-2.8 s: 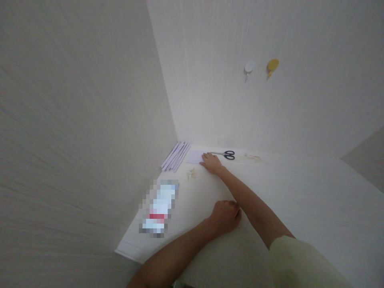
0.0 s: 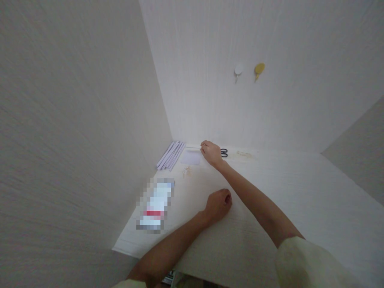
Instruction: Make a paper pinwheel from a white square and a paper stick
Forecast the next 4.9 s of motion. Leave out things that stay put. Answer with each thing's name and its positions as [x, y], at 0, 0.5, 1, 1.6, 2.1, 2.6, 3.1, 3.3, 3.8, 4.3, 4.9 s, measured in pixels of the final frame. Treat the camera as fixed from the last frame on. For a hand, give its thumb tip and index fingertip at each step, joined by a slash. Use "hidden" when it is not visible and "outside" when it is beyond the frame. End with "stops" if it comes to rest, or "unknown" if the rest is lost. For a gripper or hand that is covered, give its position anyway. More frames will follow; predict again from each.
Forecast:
white paper square: [194, 148] [211, 170] [220, 186] [225, 195] [228, 195] [228, 193] [230, 192] [230, 191] stops
left hand: [230, 199]/[232, 200] [203, 165]/[215, 167] [216, 175]/[217, 175] [222, 185]/[222, 186] [227, 192]/[227, 195] [224, 189]/[230, 194] [229, 196]/[229, 193] stops
right hand: [203, 147]/[201, 148] [222, 176]/[221, 178] [231, 195]/[229, 197] [239, 200]/[238, 197] [233, 194]/[238, 199] [233, 191]/[239, 198] [235, 191]/[240, 194] [240, 193]/[244, 189] [246, 191]/[245, 190] stops

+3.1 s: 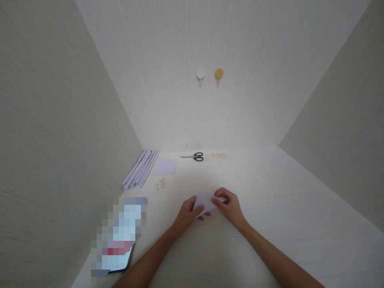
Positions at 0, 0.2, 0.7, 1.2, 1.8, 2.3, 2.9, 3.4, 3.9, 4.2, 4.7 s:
white paper square: [205, 202] [205, 201] [208, 200] [207, 199] [207, 199] [207, 200] [207, 200] [206, 199] [211, 191] [204, 187] [204, 191]
left hand: [206, 206]/[207, 201] [205, 204]/[206, 201] [208, 204]/[208, 199] [207, 202]/[208, 198] [207, 203]/[208, 199] [206, 203]/[208, 199] [207, 203]/[209, 201] [206, 202]/[209, 200] [208, 202]/[205, 197] [194, 190]/[192, 190] [189, 185]/[191, 182]
right hand: [211, 198]/[216, 200] [216, 199]/[220, 193] [221, 196]/[220, 195] [221, 195]/[221, 194] [223, 194]/[222, 192] [223, 193]/[222, 192] [222, 193]/[221, 195] [221, 191]/[222, 198] [226, 188]/[227, 192] [218, 194]/[219, 198] [213, 202]/[217, 206]

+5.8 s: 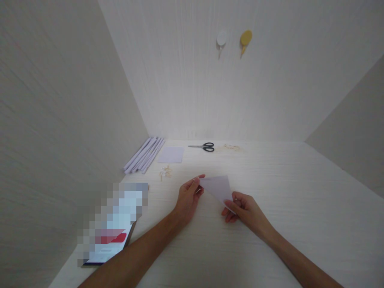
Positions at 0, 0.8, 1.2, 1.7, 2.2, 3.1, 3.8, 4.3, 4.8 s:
white paper square: [219, 188] [219, 189] [219, 189] [220, 183] [227, 180] [232, 184] [230, 182] stops
left hand: [201, 177]/[204, 176] [200, 177]/[203, 175] [196, 174]/[203, 176] [199, 176]/[202, 176] [209, 187]/[208, 186] [221, 205]/[217, 196] [222, 197]/[218, 198] [222, 198]/[219, 204] [221, 199]/[220, 205]
right hand: [223, 200]/[229, 208] [223, 200]/[229, 207] [224, 201]/[228, 208] [229, 194]/[230, 199] [240, 185]/[241, 188] [253, 180]/[251, 189] [250, 181]/[248, 186] [254, 178]/[245, 182] [248, 180]/[239, 183]

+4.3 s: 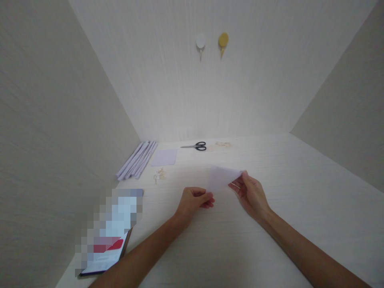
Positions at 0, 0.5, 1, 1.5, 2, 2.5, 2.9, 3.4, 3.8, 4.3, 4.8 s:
white paper square: [221, 177] [220, 179] [219, 179] [220, 178] [220, 179] [219, 179] [218, 182] [214, 187] [217, 184] [226, 177] [213, 188]
left hand: [215, 193]/[213, 199] [214, 194]/[214, 200] [213, 193]/[212, 201] [211, 192]/[209, 200] [213, 191]/[205, 198] [211, 192]/[204, 197] [214, 195]/[211, 198] [219, 200]/[221, 206] [218, 198]/[220, 207] [214, 197]/[214, 205] [218, 200]/[220, 215]
right hand: [242, 170]/[235, 175] [237, 173]/[230, 177] [236, 172]/[229, 178] [235, 173]/[230, 182] [235, 175]/[229, 182] [232, 176]/[227, 181] [236, 174]/[230, 193] [227, 180]/[227, 198] [221, 186]/[227, 197] [229, 179]/[234, 189] [217, 190]/[225, 202]

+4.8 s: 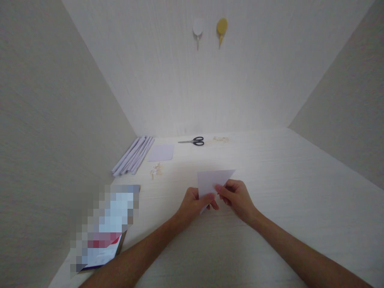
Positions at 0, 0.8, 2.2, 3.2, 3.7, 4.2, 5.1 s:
white paper square: [210, 182] [213, 182] [215, 181] [222, 172] [216, 179] [216, 180] [210, 185]
left hand: [215, 194]/[217, 209] [217, 195]/[219, 209] [217, 194]/[217, 200] [203, 182]/[204, 191] [217, 193]/[216, 206] [216, 195]/[214, 206] [218, 196]/[220, 201]
right hand: [214, 184]/[222, 196] [213, 188]/[226, 205] [229, 176]/[235, 196] [240, 164]/[243, 183] [224, 177]/[228, 195] [234, 169]/[239, 185] [218, 186]/[225, 208]

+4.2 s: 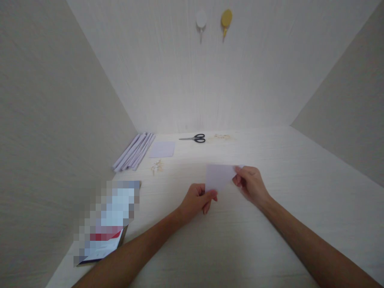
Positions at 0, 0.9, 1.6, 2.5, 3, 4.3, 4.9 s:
white paper square: [218, 176] [212, 181] [226, 181] [215, 185] [209, 184] [211, 190] [210, 191]
left hand: [218, 191]/[216, 202] [220, 192]/[222, 197] [206, 176]/[210, 182] [216, 191]/[217, 191] [212, 191]/[212, 186] [207, 180]/[205, 181] [206, 179]/[205, 183]
right hand: [237, 165]/[242, 181] [220, 182]/[227, 204] [236, 170]/[245, 187] [224, 181]/[220, 175] [205, 198]/[209, 170] [226, 177]/[220, 168] [223, 202]/[214, 202]

